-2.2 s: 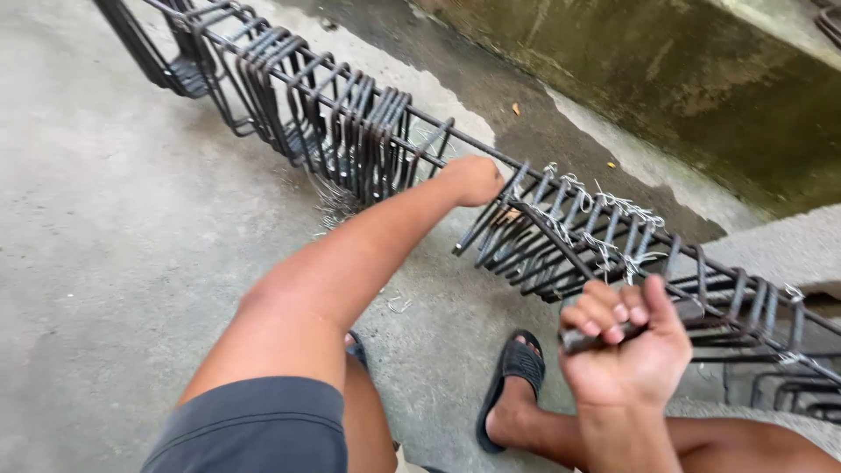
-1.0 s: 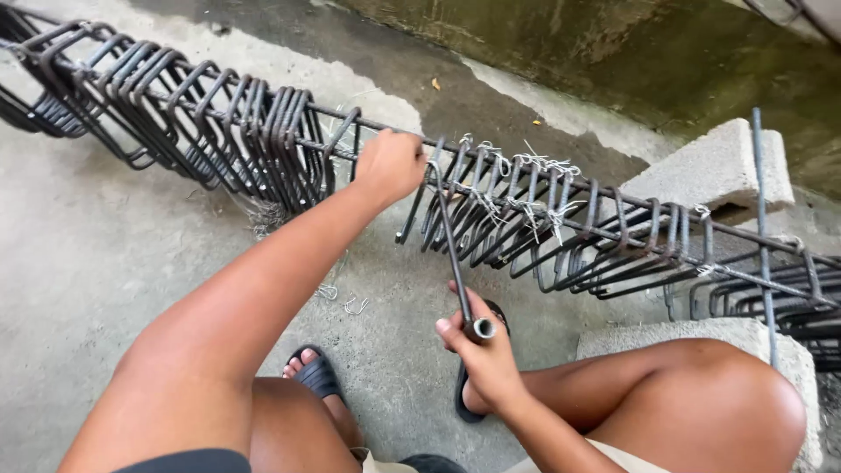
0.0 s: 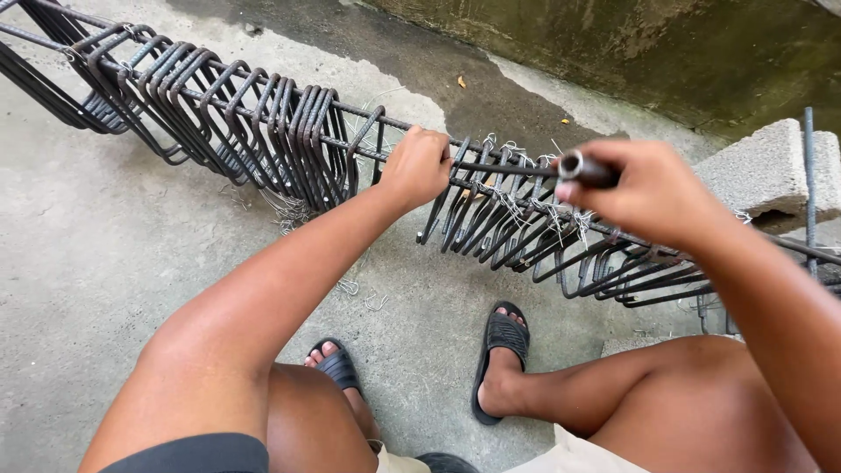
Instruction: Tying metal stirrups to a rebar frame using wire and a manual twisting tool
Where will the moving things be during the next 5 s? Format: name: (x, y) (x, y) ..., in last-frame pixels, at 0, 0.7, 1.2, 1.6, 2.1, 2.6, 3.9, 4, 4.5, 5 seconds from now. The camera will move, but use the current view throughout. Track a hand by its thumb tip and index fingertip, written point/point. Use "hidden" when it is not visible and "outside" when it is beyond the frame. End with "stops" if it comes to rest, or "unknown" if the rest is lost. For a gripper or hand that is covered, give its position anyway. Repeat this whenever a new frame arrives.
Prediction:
T-handled metal wire twisting hook: (539, 171) (546, 104) (569, 201) (590, 125) (518, 75) (433, 110) (408, 268) (413, 273) (412, 268) (406, 268)
left hand: (442, 162)/(439, 168) (443, 163)/(437, 167) (444, 163)/(437, 169) (444, 166)/(440, 170) (443, 168)/(441, 171) (440, 188)/(442, 185) (436, 391)/(427, 392) (442, 388)/(430, 388) (466, 182)/(456, 190) (444, 147)/(449, 140)
right hand: (563, 195)/(560, 168) (563, 81)/(585, 86) (594, 214)/(586, 199) (611, 115)/(633, 120) (530, 10)/(535, 9) outside (363, 334)/(367, 316) (380, 327)/(376, 318) (378, 347)/(382, 325) (379, 351)/(382, 328)

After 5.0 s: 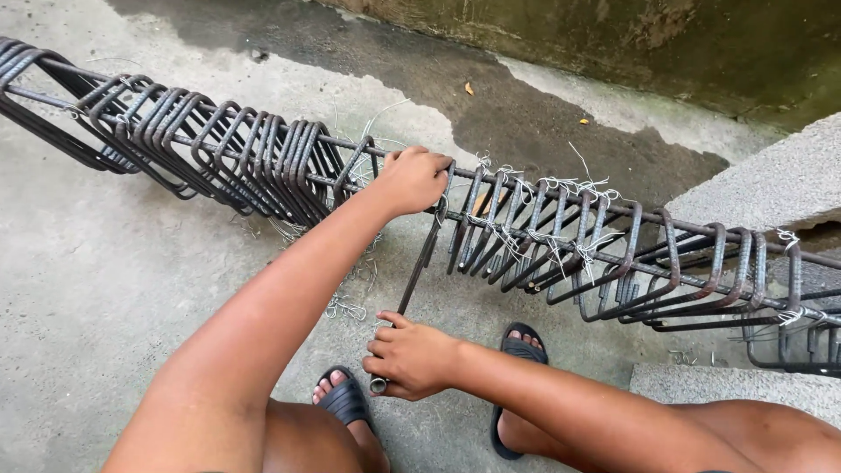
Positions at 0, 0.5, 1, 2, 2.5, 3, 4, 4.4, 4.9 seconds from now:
T-handled metal wire twisting hook: (405, 302) (472, 306) (520, 283) (453, 352) (472, 347) (478, 357) (501, 318) (511, 312) (530, 307)
left hand: (439, 173)/(445, 164) (454, 175)/(456, 174) (459, 180)/(471, 164) (460, 173)/(456, 166) (443, 192)/(439, 180) (422, 222)/(417, 195) (409, 230)/(412, 190) (403, 234)/(409, 191) (402, 234)/(411, 192)
right hand: (378, 392)/(381, 366) (484, 399)/(490, 380) (567, 352)/(564, 338) (462, 430)/(449, 441) (521, 313)/(477, 358) (495, 280)/(466, 348) (542, 211)/(496, 287) (555, 202)/(502, 284) (578, 195)/(518, 278)

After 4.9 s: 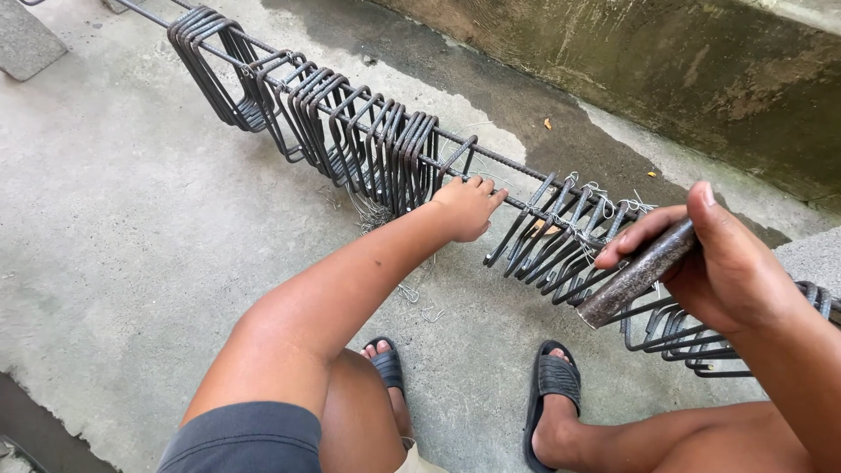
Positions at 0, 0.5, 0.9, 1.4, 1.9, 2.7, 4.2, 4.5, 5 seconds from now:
T-handled metal wire twisting hook: (635, 272) (673, 266) (738, 249) outside (753, 230) (652, 271) (553, 210) (566, 208) (556, 216)
left hand: (489, 221)/(504, 187) (488, 218)/(503, 185) (492, 217)/(508, 182) (494, 237)/(546, 173) (509, 237)/(552, 170) (526, 238)/(543, 160) (538, 235)/(542, 160) (539, 235)/(560, 168) (540, 235)/(560, 173)
right hand: (705, 183)/(627, 249) (781, 170)/(678, 240) outside/(741, 220) outside outside (668, 290)/(646, 248) (552, 253)/(537, 250) (561, 251)/(543, 251) (548, 252)/(536, 254)

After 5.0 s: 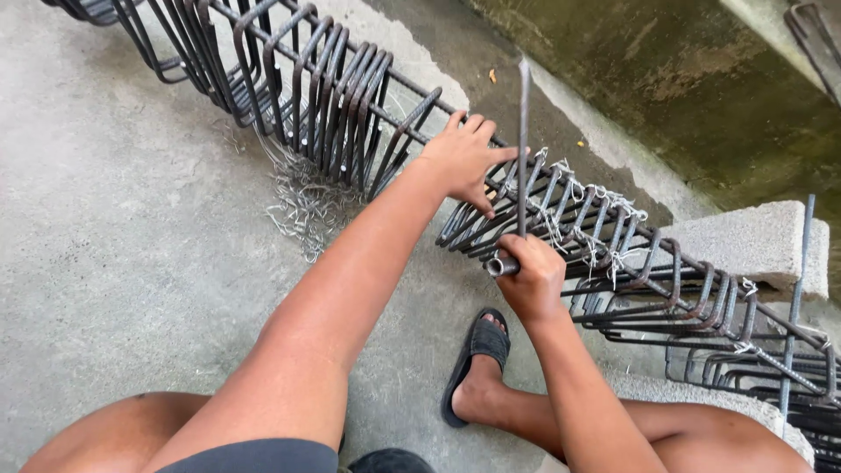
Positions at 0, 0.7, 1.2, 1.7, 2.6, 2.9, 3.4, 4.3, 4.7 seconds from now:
T-handled metal wire twisting hook: (522, 204) (524, 196) (521, 194) (521, 194) (528, 195) (537, 195) (520, 198) (524, 192) (557, 200)
left hand: (493, 217)/(518, 150) (493, 217)/(517, 152) (492, 217)/(516, 152) (492, 217)/(517, 152) (491, 218)/(502, 137) (493, 217)/(515, 136) (495, 218)/(518, 144) stops

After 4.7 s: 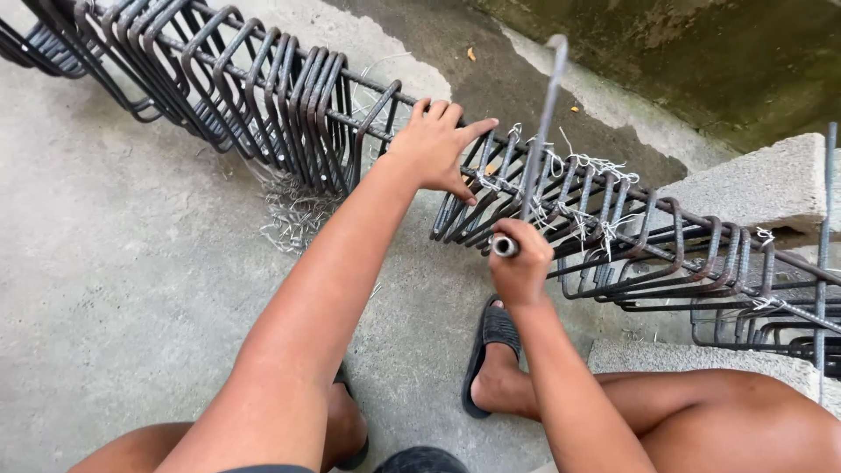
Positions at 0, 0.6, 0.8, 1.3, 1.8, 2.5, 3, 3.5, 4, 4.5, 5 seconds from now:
T-handled metal wire twisting hook: (532, 177) (524, 172) (527, 173) (550, 175) (830, 113) (801, 189) (774, 201) (810, 185) (771, 202) (737, 217) (612, 117)
left hand: (474, 205)/(491, 121) (477, 204)/(494, 120) (476, 203)/(493, 119) (477, 200)/(492, 115) (499, 195)/(506, 135) (525, 193)/(516, 181) (510, 165)/(506, 134) (481, 213)/(513, 140) (437, 227)/(420, 191) (409, 235)/(388, 205) (362, 244)/(343, 223)
right hand: (503, 234)/(492, 233) (500, 231)/(489, 228) (499, 232)/(488, 234) (517, 232)/(506, 236) (781, 129)/(761, 129) (788, 240)/(779, 232) (785, 245)/(776, 228) outside/(835, 226) unknown

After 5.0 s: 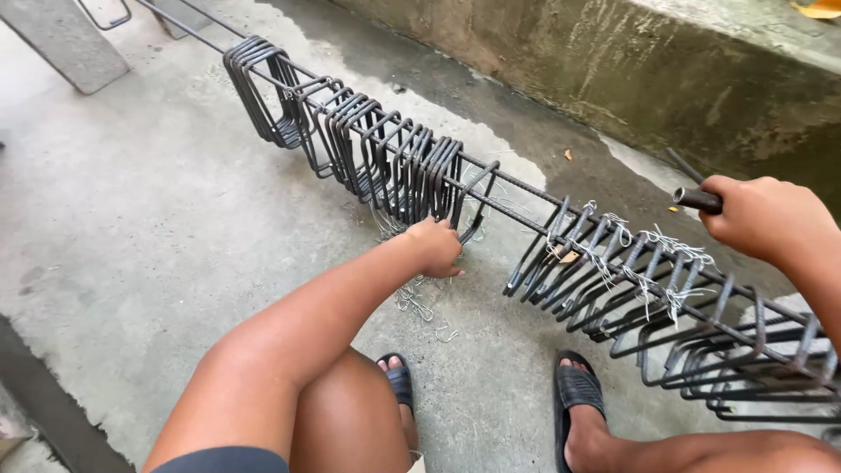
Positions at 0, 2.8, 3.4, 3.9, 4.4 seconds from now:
T-handled metal wire twisting hook: (696, 188) hidden hidden (729, 173) (594, 196)
short piece of tie wire: hidden hidden hidden (522, 227) (545, 233)
left hand: (458, 274)/(445, 257) (424, 268)/(421, 267) (455, 269)/(449, 268) (514, 232)/(509, 235) (617, 262)/(621, 250)

